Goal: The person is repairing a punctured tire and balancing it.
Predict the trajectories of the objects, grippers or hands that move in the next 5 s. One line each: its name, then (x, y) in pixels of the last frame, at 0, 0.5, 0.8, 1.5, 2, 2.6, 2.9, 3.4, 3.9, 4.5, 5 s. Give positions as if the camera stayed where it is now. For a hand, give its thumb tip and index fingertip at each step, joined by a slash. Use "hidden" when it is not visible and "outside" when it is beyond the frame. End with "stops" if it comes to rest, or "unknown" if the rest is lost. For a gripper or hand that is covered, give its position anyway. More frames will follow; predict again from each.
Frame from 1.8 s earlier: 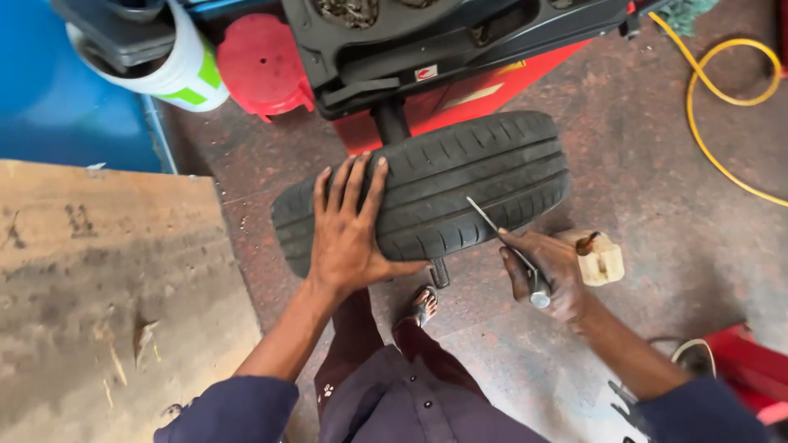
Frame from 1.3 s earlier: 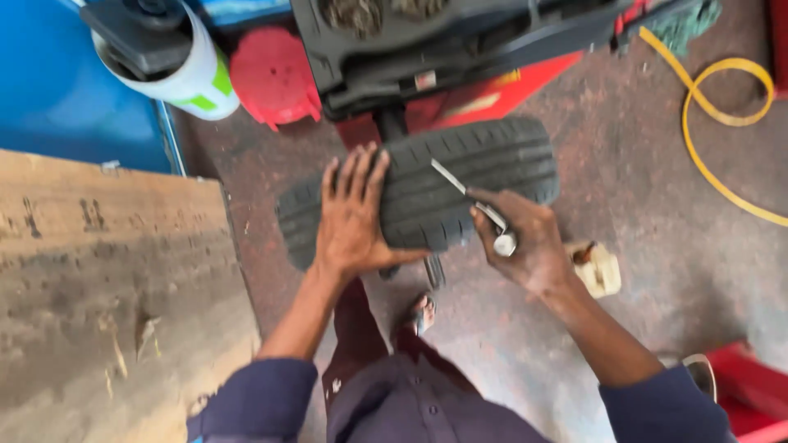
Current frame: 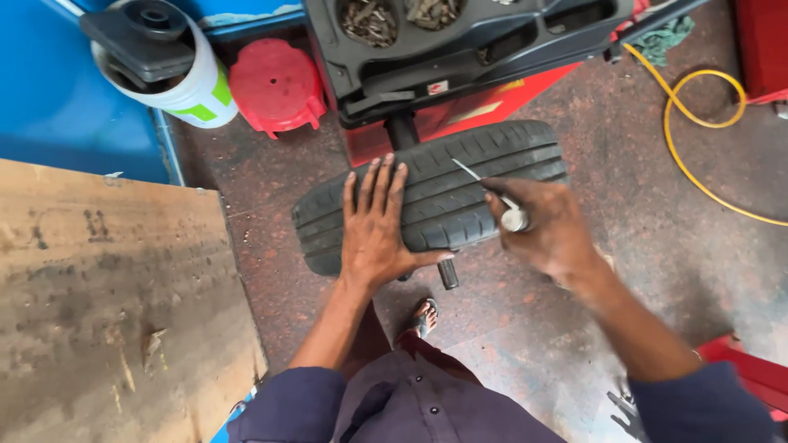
car wheel with black tire: (428, 197) (434, 200) (428, 202) (429, 200) (433, 190) (438, 193) (435, 198) (439, 194) (428, 184) (440, 186) (443, 193)
metal T-handle tire tool: (496, 197) (466, 207) (497, 247) (526, 245) (537, 232) (569, 256) (562, 260) (548, 226) (565, 248) (518, 253) (513, 249)
left hand: (447, 259)/(396, 161) (442, 268)/(391, 176) (422, 264)/(325, 207) (400, 272)/(336, 203) (424, 267)/(352, 182) (446, 265)/(371, 180) (503, 244)/(474, 164) (444, 255)/(386, 173) (471, 238)/(405, 155) (448, 257)/(423, 174) (434, 263)/(391, 184)
right hand: (490, 198)/(484, 181) (463, 211)/(464, 185) (494, 246)/(497, 223) (524, 248)/(521, 225) (540, 229)/(518, 210) (557, 258)/(565, 238) (548, 260)/(560, 240) (541, 230)/(551, 207) (552, 246)/(561, 233) (514, 256)/(520, 237) (508, 250)/(506, 227)

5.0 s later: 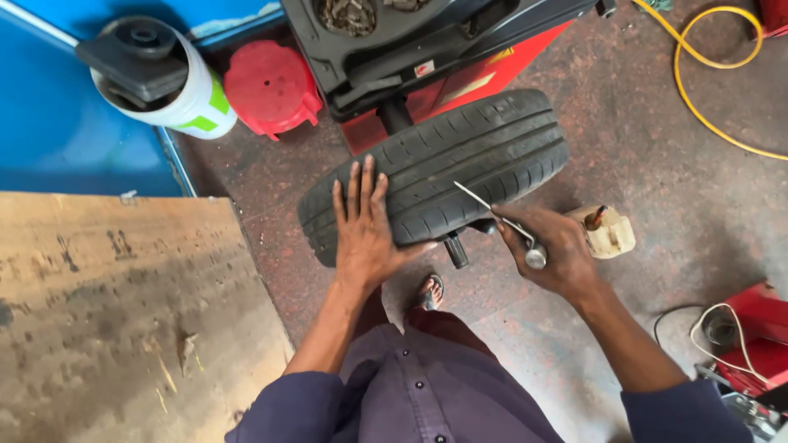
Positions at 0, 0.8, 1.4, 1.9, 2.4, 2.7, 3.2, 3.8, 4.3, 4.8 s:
car wheel with black tire: (433, 176) (426, 171) (416, 182) (429, 180) (428, 181) (430, 189) (446, 175) (445, 172) (442, 175) (438, 152)
metal T-handle tire tool: (506, 223) (483, 231) (473, 185) (467, 240) (518, 248) (529, 263) (543, 263) (497, 224) (451, 308) (427, 282)
left hand: (433, 246)/(381, 173) (444, 239)/(388, 160) (446, 242)/(395, 161) (430, 253)/(375, 176) (426, 254)/(369, 178) (471, 240)/(430, 163) (375, 251)/(332, 171) (360, 249)/(346, 153) (348, 244)/(361, 140) (437, 163)/(474, 88)
right hand: (501, 224)/(497, 202) (484, 230)/(475, 209) (490, 215)/(469, 185) (469, 241)/(461, 222) (511, 260)/(514, 239) (516, 270)/(521, 250) (531, 266)/(545, 251) (486, 218)/(507, 207) (436, 306)/(453, 301) (413, 269)/(434, 276)

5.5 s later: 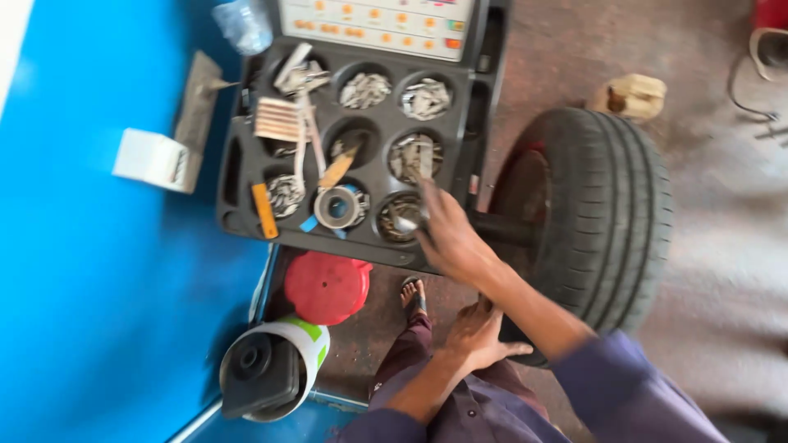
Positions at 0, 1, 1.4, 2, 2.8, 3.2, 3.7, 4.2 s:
car wheel with black tire: (579, 234) (567, 217) (575, 218) (579, 228) (582, 232) (587, 229) (581, 234) (582, 237)
metal T-handle tire tool: (419, 197) (360, 129) stops
left hand: (529, 352)/(503, 288) (365, 170)/(365, 168) (532, 285)/(530, 276) (513, 247)/(534, 269) (528, 281)/(518, 281) (535, 190)/(528, 219) (512, 216)/(544, 244) (525, 257)/(531, 272)
right hand: (421, 233)/(426, 180) (558, 274)/(583, 243) (651, 252)/(670, 241) (676, 225)/(636, 223) (652, 301)/(627, 288) (688, 202)/(641, 218) (673, 257)/(633, 252) (667, 275)/(633, 273)

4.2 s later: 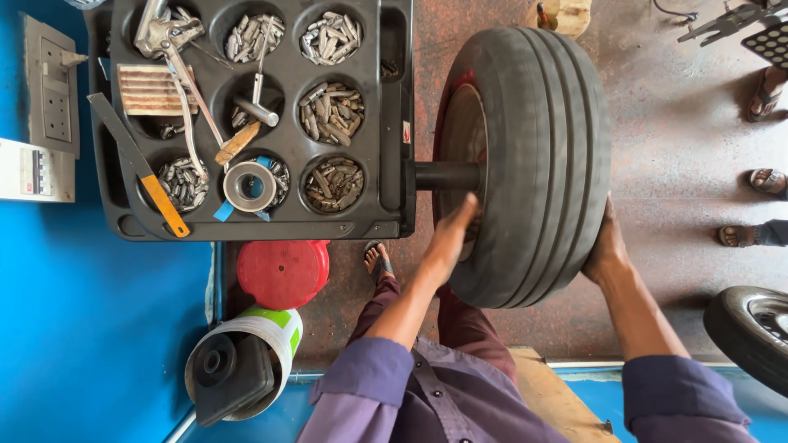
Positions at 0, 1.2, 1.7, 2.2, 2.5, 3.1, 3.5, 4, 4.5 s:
car wheel with black tire: (522, 167) (521, 161) (522, 167) (512, 174) (513, 168) (534, 135) (520, 137) (503, 137) (477, 142)
metal wheel-weight pliers: (181, 76) (181, 76) (171, 66) (160, 86) (157, 49) (612, 257) (628, 241) (630, 209) (631, 217)
left hand: (467, 201)/(477, 215) (444, 231)/(439, 246) (179, 84)/(163, 79) (178, 71)/(165, 83) (204, 40)/(193, 55) (682, 238)/(659, 220) (621, 151)/(608, 110) (588, 223)/(592, 183) (567, 261)/(575, 230)
right hand: (608, 192)/(577, 195) (612, 104)/(575, 113) (601, 144)/(612, 148) (587, 172)/(609, 157) (586, 189)/(625, 168) (635, 312)/(609, 311) (648, 278)/(622, 261) (675, 254)/(624, 226) (672, 254)/(620, 237)

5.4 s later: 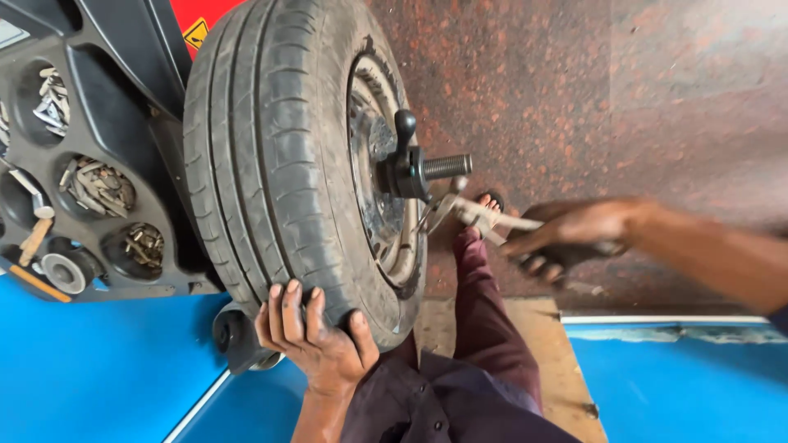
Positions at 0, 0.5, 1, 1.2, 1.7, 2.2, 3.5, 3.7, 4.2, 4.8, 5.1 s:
car wheel with black tire: (305, 175) (328, 189) (328, 189) (328, 189) (328, 189) (314, 182) (336, 189) (321, 186) (305, 144) (339, 216) (320, 186)
metal wheel-weight pliers: (499, 224) (424, 262) (153, 200) (34, 179) (23, 202) (53, 206) stops
black wing nut: (408, 170) (408, 170) (408, 170) (408, 170) (408, 170) (408, 170) (375, 175) (383, 206) (383, 206) (396, 201) (392, 163)
small clip-on wheel weight: (424, 224) (302, 267) (148, 253) hidden hidden hidden hidden hidden hidden hidden hidden
left hand: (356, 314)/(319, 290) (210, 327)/(185, 312) (113, 270)/(101, 265) (115, 307)/(105, 296) (180, 301)/(182, 289) (241, 259)/(246, 229) (293, 286)/(269, 243) (278, 284)/(228, 244) (277, 287)/(247, 241) (284, 291)/(255, 249) (264, 271)/(248, 226)
right hand: (503, 249)/(510, 257) (450, 347)/(435, 342) (150, 279)/(130, 213) (67, 242)/(4, 185) (49, 253)/(19, 205) (463, 120)/(471, 117) (387, 137)/(414, 97) (450, 72)/(468, 33) (398, 192)/(408, 153) (424, 191)/(458, 171) (420, 196)/(444, 183)

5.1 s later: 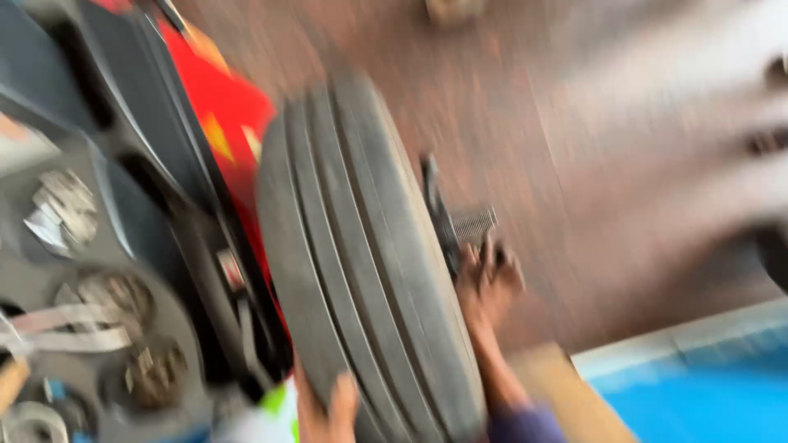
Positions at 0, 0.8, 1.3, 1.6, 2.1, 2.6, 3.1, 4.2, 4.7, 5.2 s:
car wheel with black tire: (369, 265) (338, 261) (339, 264) (335, 258) (334, 258) (334, 253) (341, 265) (370, 282) (378, 254) (400, 260)
black wing nut: (443, 228) (440, 245) (440, 249) (441, 244) (440, 245) (444, 245) (448, 240) (277, 143) outside outside
left hand: (346, 368)/(303, 322) (270, 309)/(272, 307) (265, 298)/(280, 296) (255, 303)/(272, 302) (249, 301)/(269, 295) (246, 291)/(269, 287) (253, 278)/(284, 274) (242, 286)/(274, 265) (262, 296)/(292, 284) (321, 305)/(317, 283)
right hand: (470, 256)/(492, 240) (439, 229)/(435, 210) (478, 300)/(466, 268) (440, 176)/(435, 174) (441, 186)/(437, 181) (479, 241)/(460, 222) (471, 237)/(458, 215) (374, 193)/(336, 120) (68, 274)/outside (505, 229)/(532, 215)

